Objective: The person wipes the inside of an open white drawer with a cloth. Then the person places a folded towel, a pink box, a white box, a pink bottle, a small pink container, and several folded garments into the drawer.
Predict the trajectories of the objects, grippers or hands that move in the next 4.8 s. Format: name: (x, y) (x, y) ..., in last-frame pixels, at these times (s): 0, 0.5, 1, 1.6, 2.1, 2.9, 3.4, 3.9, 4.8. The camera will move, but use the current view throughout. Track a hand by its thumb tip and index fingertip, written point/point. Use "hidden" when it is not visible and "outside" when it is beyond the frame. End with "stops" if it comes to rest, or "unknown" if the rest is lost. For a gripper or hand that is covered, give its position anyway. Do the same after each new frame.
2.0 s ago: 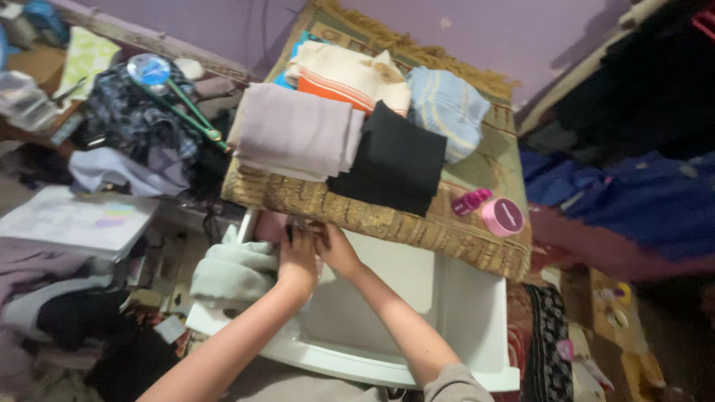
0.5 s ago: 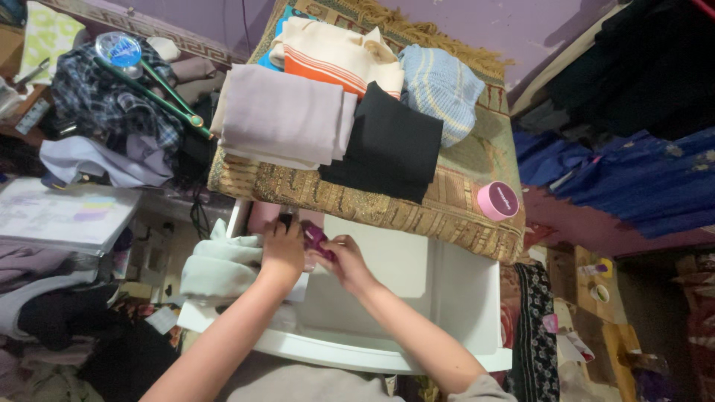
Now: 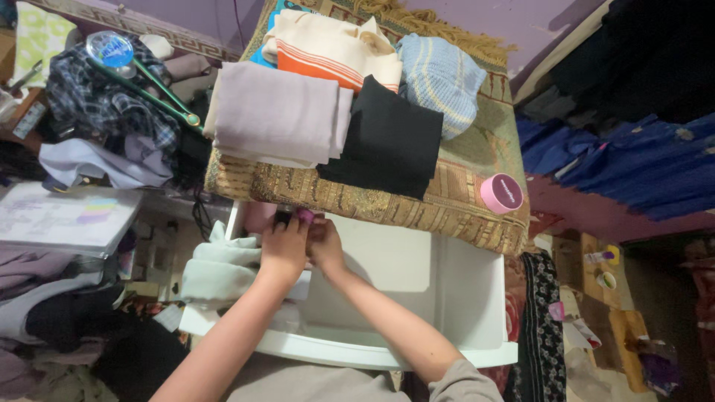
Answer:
small round pink container: (502, 193) (502, 193) (502, 193) (502, 193) (502, 193) (502, 193) (502, 193) (501, 196) (357, 252)
left hand: (300, 248)/(302, 219) (303, 247)/(307, 218) (295, 237)/(293, 223) (293, 237)/(289, 229) (289, 230)/(287, 211) (309, 269)/(309, 244) (308, 316)/(315, 294) (312, 315)/(311, 306) (313, 319)/(317, 309)
right hand: (304, 239)/(314, 223) (307, 247)/(318, 211) (311, 237)/(303, 219) (305, 235)/(300, 216) (312, 219)/(317, 205) (328, 249)/(340, 212) (483, 243)/(499, 219) (480, 201)/(510, 183) (347, 275)/(354, 247)

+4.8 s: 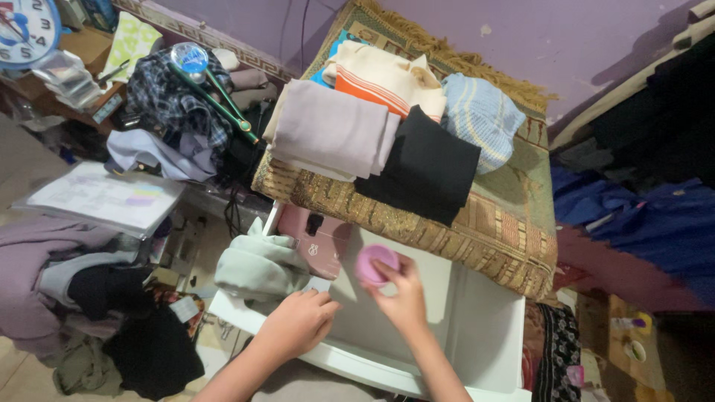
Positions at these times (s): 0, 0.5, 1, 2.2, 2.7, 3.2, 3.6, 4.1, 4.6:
small round pink container: (378, 265) (335, 249) (328, 238) (333, 242) stops
folded black garment: (425, 170) (425, 170) (425, 170) (425, 170) (425, 170) (432, 174) (434, 173) (515, 269) (439, 325)
left hand: (327, 321)/(332, 312) (323, 325)/(331, 312) (320, 328)/(328, 317) (329, 325)/(333, 311) (432, 321)/(446, 311) (430, 212)/(465, 159) (431, 179)/(459, 155) (486, 293)/(515, 267) (427, 370)/(439, 323)
right hand: (365, 286)/(376, 260) (333, 272)/(339, 244) (321, 259)/(346, 222) (387, 346)/(395, 329) (389, 352)/(394, 368) (393, 357)/(401, 369) (393, 360)/(402, 368) (456, 339)/(422, 323) (442, 328)/(426, 318)

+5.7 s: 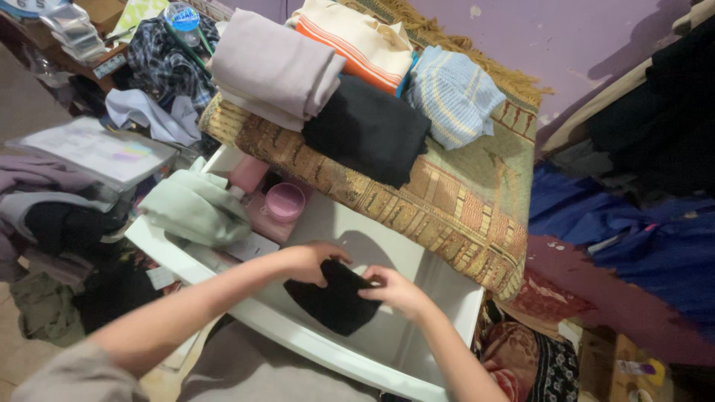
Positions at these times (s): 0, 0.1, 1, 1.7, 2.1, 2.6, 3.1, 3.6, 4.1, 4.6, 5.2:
folded black garment: (333, 297) (327, 296) (300, 293) (291, 282) (278, 281) stops
left hand: (322, 286)/(349, 264) (318, 283)/(345, 265) (299, 266)/(299, 262) (259, 283)/(279, 261) (259, 285)/(275, 267) (262, 295)/(272, 279) (250, 288)/(265, 268) (232, 270)/(238, 257) (230, 262)/(229, 256) (225, 261)/(224, 257) (223, 260)/(222, 255)
right hand: (360, 297)/(363, 287) (355, 293)/(354, 280) (318, 287)/(319, 271) (311, 284)/(313, 265) (288, 310)/(273, 290) (286, 310)/(276, 289) (274, 260)/(280, 245) (288, 290)/(293, 280) (342, 229)/(336, 223) (402, 179)/(398, 177) (394, 130)/(404, 129)

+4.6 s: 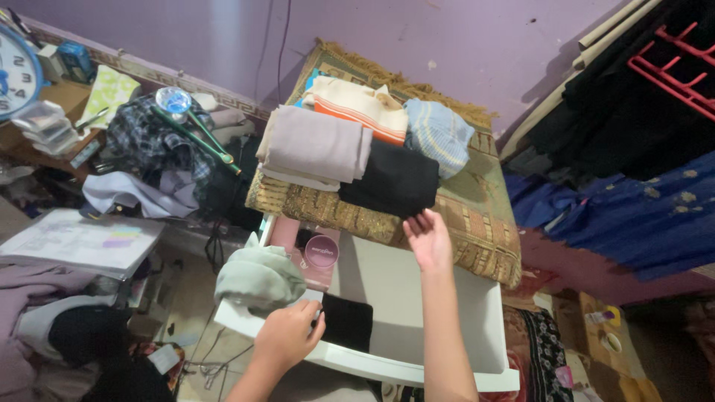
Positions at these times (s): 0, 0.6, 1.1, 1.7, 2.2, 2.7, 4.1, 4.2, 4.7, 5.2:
folded black garment: (393, 180) (392, 176) (401, 177) (396, 289) (393, 292) (409, 287) (410, 296) stops
folded black garment: hidden hidden hidden (388, 188) (388, 188) (388, 188) (388, 188) (388, 188) (382, 183) (408, 191)
left hand: (322, 317)/(317, 313) (321, 316)/(315, 313) (321, 315)/(316, 309) (346, 284)/(359, 279) (359, 308)/(357, 285) (372, 286)/(353, 260) (343, 328)/(348, 307) (342, 327)/(346, 307) (341, 328)/(344, 312) (342, 291)/(364, 290)
right hand: (430, 212)/(424, 211) (417, 175)/(420, 172) (432, 181)/(437, 172) (416, 316)/(413, 288) (430, 313)/(403, 312) (403, 307)/(399, 283) (342, 333)/(342, 290) (359, 301)/(355, 283) (396, 209)/(392, 180) (434, 221)/(437, 194)

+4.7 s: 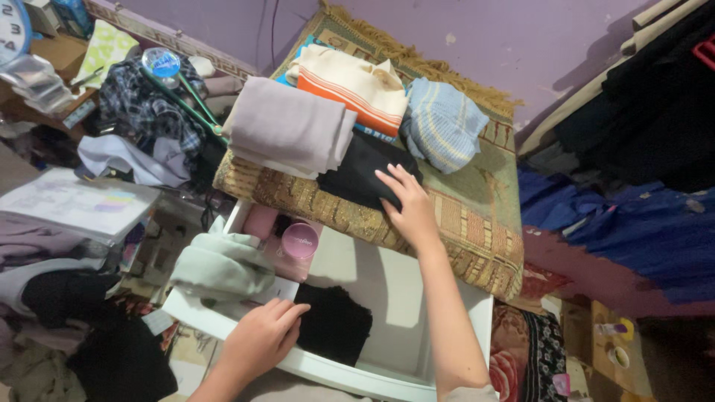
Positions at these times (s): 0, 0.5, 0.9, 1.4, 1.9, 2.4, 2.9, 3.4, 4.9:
folded black garment: (369, 171) (392, 186) (336, 304) (360, 311) (341, 315) (331, 320) (335, 332) (334, 323) hidden
folded black garment: hidden (373, 179) (373, 179) (373, 179) (373, 179) (373, 179) (373, 179) (369, 175) (340, 312)
left hand: (297, 326)/(304, 309) (299, 289)/(328, 289) (325, 290)/(339, 281) (353, 307)/(358, 289) (330, 300)/(313, 261) (312, 313)/(305, 293) (306, 322)/(299, 303) (299, 325)/(305, 309) (326, 297)/(316, 283)
right hand: (380, 202)/(378, 170) (416, 223)/(422, 193) (358, 360)/(357, 306) (370, 333)/(373, 296) (359, 312)/(364, 293) (345, 319)/(350, 292) (325, 334)/(315, 301) (375, 210)/(376, 177) (367, 315)/(371, 303)

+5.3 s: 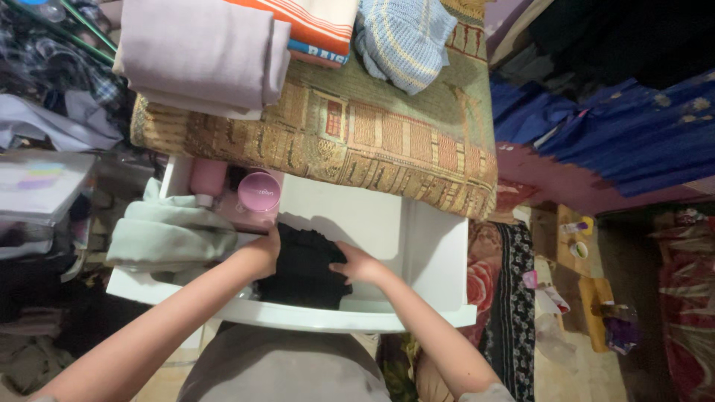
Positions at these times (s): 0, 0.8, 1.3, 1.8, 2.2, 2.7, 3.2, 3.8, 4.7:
folded lilac garment: (203, 51) (203, 51) (203, 51) (203, 51) (203, 51) (187, 30) (347, 185) (336, 200) (310, 212)
left hand: (273, 267)/(268, 228) (293, 269)/(309, 233) (297, 244)/(302, 236) (303, 291)/(328, 234) (302, 170)/(314, 128) (184, 77)/(193, 5) (327, 214)/(348, 181) (279, 282)/(282, 252) (271, 289)/(272, 267)
right hand: (331, 267)/(332, 246) (330, 266)/(331, 242) (333, 258)/(328, 246) (346, 240)/(346, 222) (349, 237)/(349, 220) (349, 235)/(348, 222) (419, 258)/(376, 219) (349, 203)/(345, 201) (318, 220)/(339, 181)

